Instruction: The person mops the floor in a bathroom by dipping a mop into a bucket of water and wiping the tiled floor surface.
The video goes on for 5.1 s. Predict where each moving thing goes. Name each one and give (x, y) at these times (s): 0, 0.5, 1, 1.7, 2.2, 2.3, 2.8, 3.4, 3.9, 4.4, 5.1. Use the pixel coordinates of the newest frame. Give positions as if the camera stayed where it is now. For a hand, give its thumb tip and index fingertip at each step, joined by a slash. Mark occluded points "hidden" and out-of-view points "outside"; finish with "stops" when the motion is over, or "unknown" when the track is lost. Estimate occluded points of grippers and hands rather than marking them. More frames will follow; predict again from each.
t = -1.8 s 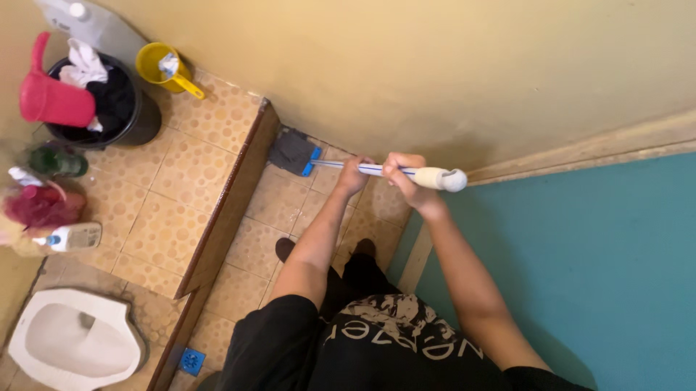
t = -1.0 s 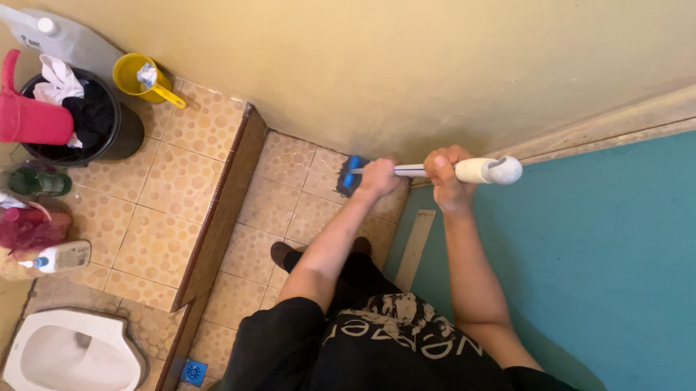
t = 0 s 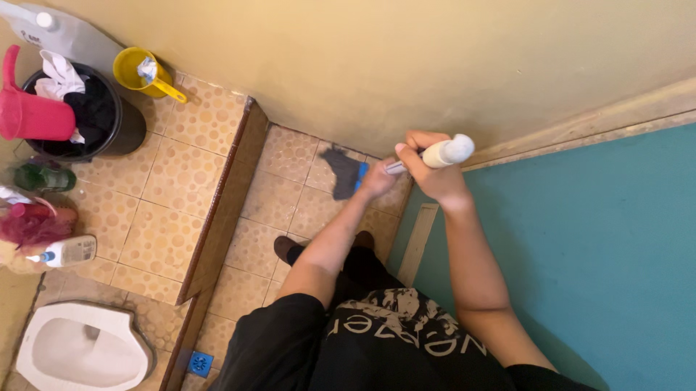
mop with white handle and grey head: (398, 167) (414, 172) (362, 171) (372, 180) (388, 180) (378, 180) (323, 199) (337, 182) (368, 200) (298, 194) (278, 164)
left hand: (401, 171)/(397, 172) (418, 179)/(414, 172) (351, 173)/(349, 169) (385, 178)/(385, 175) (383, 177)/(386, 172) (372, 177)/(374, 172) (313, 188)/(310, 184) (347, 182)/(347, 175) (366, 206)/(365, 202) (307, 200)/(304, 195) (291, 169)/(295, 167)
right hand: (399, 147)/(417, 163) (410, 153)/(424, 167) (389, 165)/(399, 173) (372, 178)/(390, 187) (408, 171)/(422, 186) (398, 179)/(413, 190) (342, 216)/(353, 222) (338, 185)/(349, 192) (345, 196)/(357, 208) (294, 197)/(303, 207) (233, 152)/(245, 164)

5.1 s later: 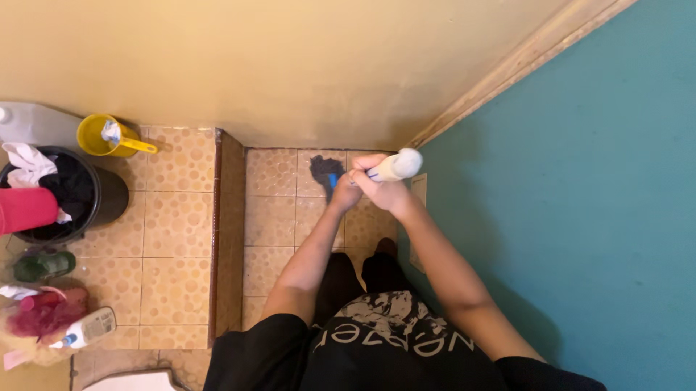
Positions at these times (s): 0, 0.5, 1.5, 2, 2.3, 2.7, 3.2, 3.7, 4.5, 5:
mop with white handle and grey head: (370, 175) (384, 192) (372, 200) (355, 204) (329, 201) (350, 204) (403, 218) (387, 231) (392, 230) (419, 240)
left hand: (368, 178)/(370, 176) (378, 191)/(378, 187) (365, 193)/(368, 186) (343, 201)/(347, 195) (322, 200)/(323, 194) (348, 202)/(356, 194) (412, 214)/(415, 209) (371, 230)/(374, 226) (391, 221)/(397, 215) (422, 230)/(416, 231)
right hand: (351, 174)/(366, 181) (361, 185)/(370, 196) (411, 201)/(419, 215) (402, 211)/(404, 214) (349, 196)/(348, 204) (364, 203)/(365, 211) (406, 219)/(414, 227) (424, 232)/(428, 241) (413, 238)/(419, 248) (437, 257)/(441, 266)

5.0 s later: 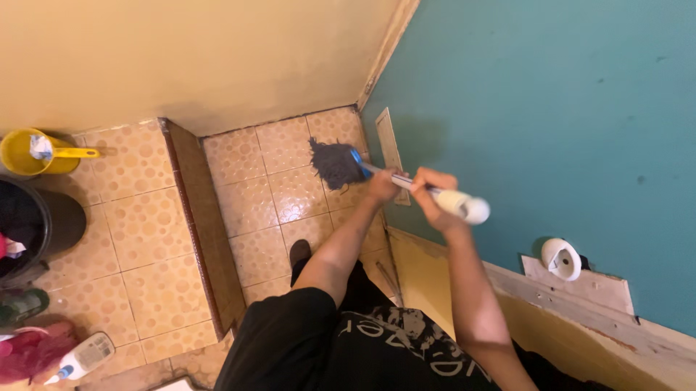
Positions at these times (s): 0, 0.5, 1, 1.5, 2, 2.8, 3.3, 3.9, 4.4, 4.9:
mop with white handle and grey head: (401, 181) (423, 182) (405, 175) (346, 193) (378, 179) (414, 184) (361, 204) (353, 198) (380, 216) (376, 231)
left hand: (407, 176)/(401, 178) (414, 184)/(412, 181) (393, 170)/(391, 167) (341, 195)/(336, 194) (382, 179)/(384, 173) (393, 182)/(388, 184) (348, 189)/(343, 193) (344, 186)/(340, 187) (371, 229)/(364, 215) (373, 232)/(367, 222)
right hand: (414, 187)/(420, 195) (458, 175)/(459, 187) (438, 184)/(441, 196) (368, 182)/(375, 188) (388, 176)/(400, 179) (483, 185)/(486, 183) (400, 235)/(408, 226) (393, 225)/(393, 220) (433, 196)/(430, 201) (395, 215)/(408, 225)

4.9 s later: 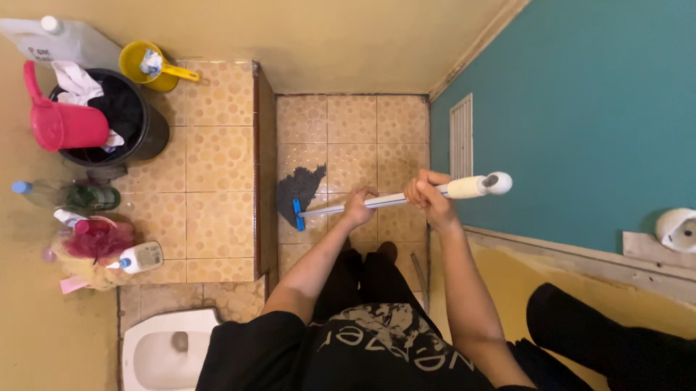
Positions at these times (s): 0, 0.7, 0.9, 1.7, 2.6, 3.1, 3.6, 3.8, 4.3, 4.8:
mop with white handle and grey head: (385, 201) (455, 236) (460, 239) (383, 236) (463, 214) (410, 225) (442, 140) (439, 121) (434, 119) (409, 138)
left hand: (376, 205)/(373, 194) (448, 233)/(455, 226) (444, 234)/(450, 228) (364, 227)/(368, 218) (431, 213)/(435, 206) (392, 231)/(393, 225) (422, 144)/(417, 132) (427, 115)/(420, 108) (418, 140)/(414, 136) (399, 153)/(392, 149)
right hand: (421, 181)/(428, 197) (479, 246)/(484, 263) (504, 260)/(504, 274) (423, 242)/(431, 253) (529, 203)/(533, 216) (442, 191)/(453, 198) (490, 106)/(498, 115) (483, 109)/(492, 117) (470, 60)/(483, 68) (417, 95)/(432, 89)

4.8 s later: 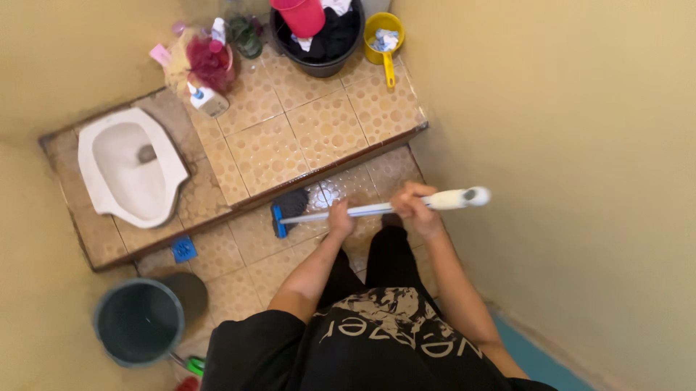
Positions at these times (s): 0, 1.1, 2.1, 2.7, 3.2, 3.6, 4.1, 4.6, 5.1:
mop with white handle and grey head: (368, 211) (391, 285) (335, 258) (304, 314) (277, 229) (269, 209) (251, 282) (205, 305) (198, 267)
left hand: (353, 212)/(354, 204) (384, 288)/(375, 286) (331, 247)/(329, 242) (309, 302)/(298, 302) (280, 210)/(274, 207) (278, 198)/(276, 199) (264, 275)/(262, 273) (216, 284)/(220, 290) (223, 251)/(221, 248)
right hand: (403, 194)/(414, 205) (405, 269)/(413, 262) (341, 268)/(350, 256) (285, 306)/(297, 298) (267, 242)/(276, 231) (252, 200)/(255, 186) (222, 262)/(228, 252) (176, 303)/(179, 294) (156, 261)/(161, 253)

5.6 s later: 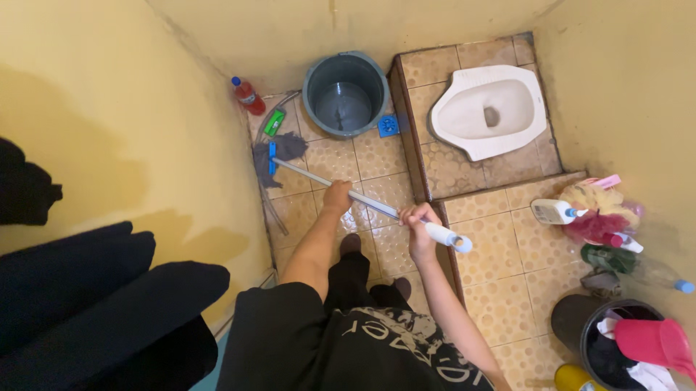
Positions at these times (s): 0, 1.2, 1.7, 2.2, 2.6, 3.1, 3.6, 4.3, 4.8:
mop with white handle and grey head: (365, 201) (374, 182) (384, 183) (398, 252) (481, 298) (478, 327) (378, 340) outside (437, 362)
left hand: (356, 195)/(354, 190) (361, 180)/(366, 177) (375, 175)/(370, 169) (383, 239)/(377, 238) (468, 268)/(464, 268) (446, 305)/(442, 303) (352, 316)/(351, 308) (458, 351)/(450, 346) (423, 319)/(427, 313)
right hand: (412, 216)/(417, 221) (420, 206)/(431, 205) (437, 207)/(447, 207) (455, 262)/(465, 261) (552, 363)/(565, 370) (572, 369)/(578, 373) (436, 390)/(445, 385) outside outside

